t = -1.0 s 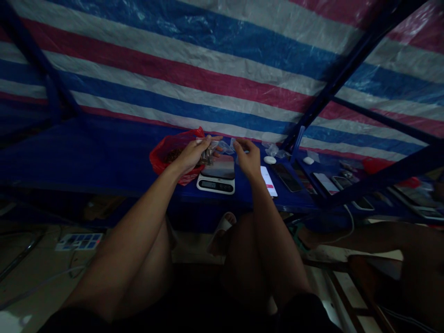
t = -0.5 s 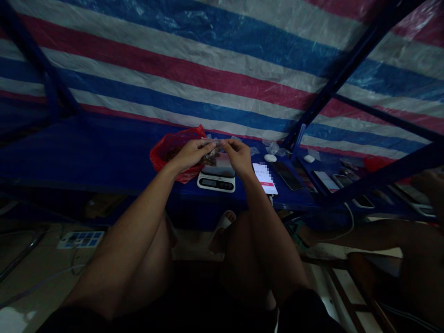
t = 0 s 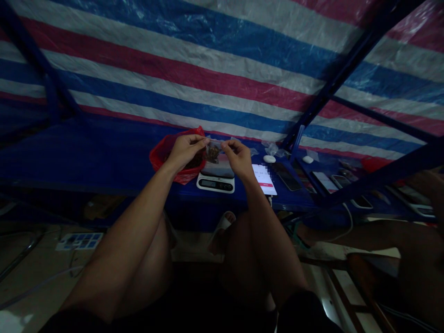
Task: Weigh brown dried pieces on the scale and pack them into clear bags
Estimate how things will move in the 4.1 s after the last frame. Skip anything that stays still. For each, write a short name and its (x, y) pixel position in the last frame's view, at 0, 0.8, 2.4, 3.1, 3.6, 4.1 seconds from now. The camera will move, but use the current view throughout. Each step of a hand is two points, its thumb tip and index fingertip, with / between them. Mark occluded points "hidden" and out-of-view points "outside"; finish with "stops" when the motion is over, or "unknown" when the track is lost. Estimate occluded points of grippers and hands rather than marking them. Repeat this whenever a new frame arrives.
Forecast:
small clear bag of brown pieces: (214, 152) (212, 155) (209, 142) stops
left hand: (213, 141)/(209, 143) (216, 144)/(214, 146) (207, 122)/(202, 114) (192, 165)/(196, 160) (192, 161)/(198, 160) (193, 159)/(197, 159)
right hand: (220, 142)/(220, 147) (216, 145)/(217, 150) (236, 150)/(236, 151) (225, 150)/(226, 149) (225, 149)/(225, 151) (227, 150)/(226, 154)

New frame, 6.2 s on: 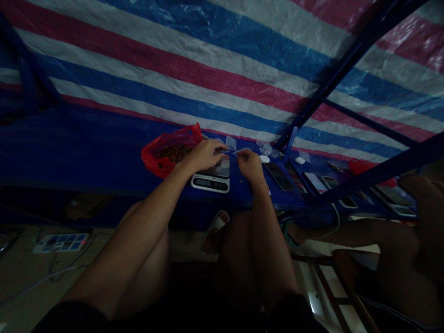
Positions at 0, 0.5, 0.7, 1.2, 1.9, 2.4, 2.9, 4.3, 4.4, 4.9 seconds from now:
pinch of brown dried pieces: (221, 152) (217, 162) (217, 162) (217, 162) (217, 162) (217, 162) hidden hidden hidden hidden
left hand: (222, 154)/(230, 151) (218, 145)/(227, 144) (202, 144)/(209, 145) (190, 164)/(190, 163) (201, 151)/(204, 149) (220, 153)/(227, 152) (224, 153)/(225, 154) (185, 161)/(184, 158) (184, 161)/(183, 157) (184, 156)/(184, 154)
right hand: (239, 158)/(234, 156) (243, 182)/(237, 182) (234, 159)/(229, 155) (224, 153)/(222, 153) (225, 148)/(222, 151) (227, 147)/(223, 149) (228, 152)/(224, 151) (204, 152)/(199, 153) (205, 150)/(201, 150) (206, 157)/(203, 156)

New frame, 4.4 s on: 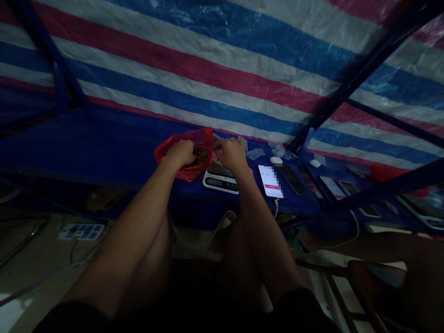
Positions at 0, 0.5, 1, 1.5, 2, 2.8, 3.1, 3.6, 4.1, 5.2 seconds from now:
left hand: (196, 160)/(195, 156) (196, 155)/(196, 153) (211, 149)/(211, 147) (232, 153)/(235, 152) (234, 156)/(236, 154) (230, 153)/(236, 151) (232, 150)/(240, 149) (199, 162)/(204, 159) (196, 155)/(201, 154) (230, 155)/(239, 154)
right hand: (218, 150)/(213, 150) (218, 157)/(215, 156) (231, 147)/(231, 146) (238, 149)/(234, 148) (252, 163)/(245, 161) (259, 200)/(254, 195) (252, 185)/(248, 184) (238, 164)/(235, 165) (240, 156)/(237, 160) (237, 154)/(232, 153)

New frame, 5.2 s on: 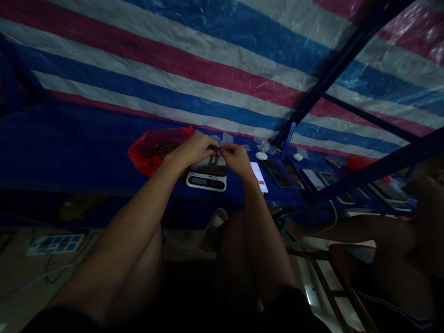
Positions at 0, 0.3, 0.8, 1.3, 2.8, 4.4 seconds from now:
left hand: (214, 152)/(223, 151) (215, 151)/(225, 149) (216, 150)/(226, 148) (216, 150)/(222, 148) (187, 159)/(194, 161) (174, 156)/(173, 153)
right hand: (221, 151)/(216, 151) (222, 150)/(217, 151) (222, 150)/(218, 151) (221, 150)/(218, 151) (208, 161)/(207, 165) (221, 147)/(220, 154)

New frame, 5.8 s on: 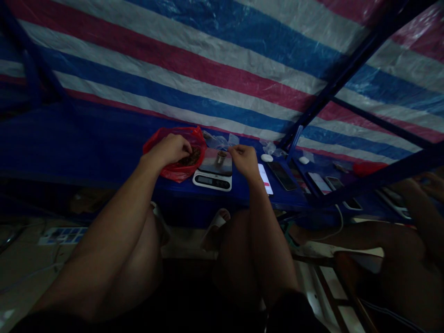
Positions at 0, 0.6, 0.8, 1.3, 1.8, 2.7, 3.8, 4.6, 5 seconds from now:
left hand: (188, 155)/(193, 155) (223, 151)/(230, 150) (223, 151)/(232, 152) (223, 152)/(230, 151) (225, 147)/(226, 143) (225, 149)/(225, 145) (226, 142)/(225, 139) (215, 137)/(217, 138) (204, 140)/(209, 138)
right hand: (228, 147)/(226, 154) (228, 147)/(226, 154) (228, 147)/(227, 156) (228, 148)/(227, 156) (228, 148)/(227, 154) (228, 148)/(227, 154) (226, 146)/(225, 146) (227, 152)/(224, 153) (235, 154)/(231, 154)

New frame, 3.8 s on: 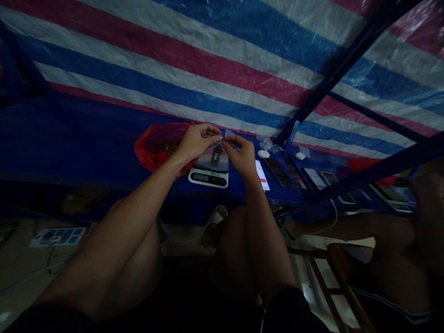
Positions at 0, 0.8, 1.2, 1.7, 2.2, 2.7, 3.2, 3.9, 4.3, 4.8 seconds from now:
empty small clear bag: (214, 138) (214, 138) (214, 138) (214, 138) (214, 138) (214, 138) (214, 138) (210, 127) (199, 123) (199, 140)
left hand: (221, 138)/(220, 135) (210, 133)/(213, 135) (199, 136)/(204, 135) (193, 141)/(198, 141) (194, 141)/(198, 141) (194, 142)/(198, 144) (203, 135)/(207, 135) (208, 119)/(211, 114) (191, 119)/(198, 119) (203, 142)/(203, 141)
right hand: (222, 143)/(220, 142) (223, 149)/(220, 150) (232, 150)/(228, 151) (229, 159)/(226, 160) (223, 148)/(222, 146) (223, 147)/(222, 146) (227, 144)/(226, 145) (235, 142)/(233, 145) (229, 138)/(228, 139) (197, 153)/(197, 136)

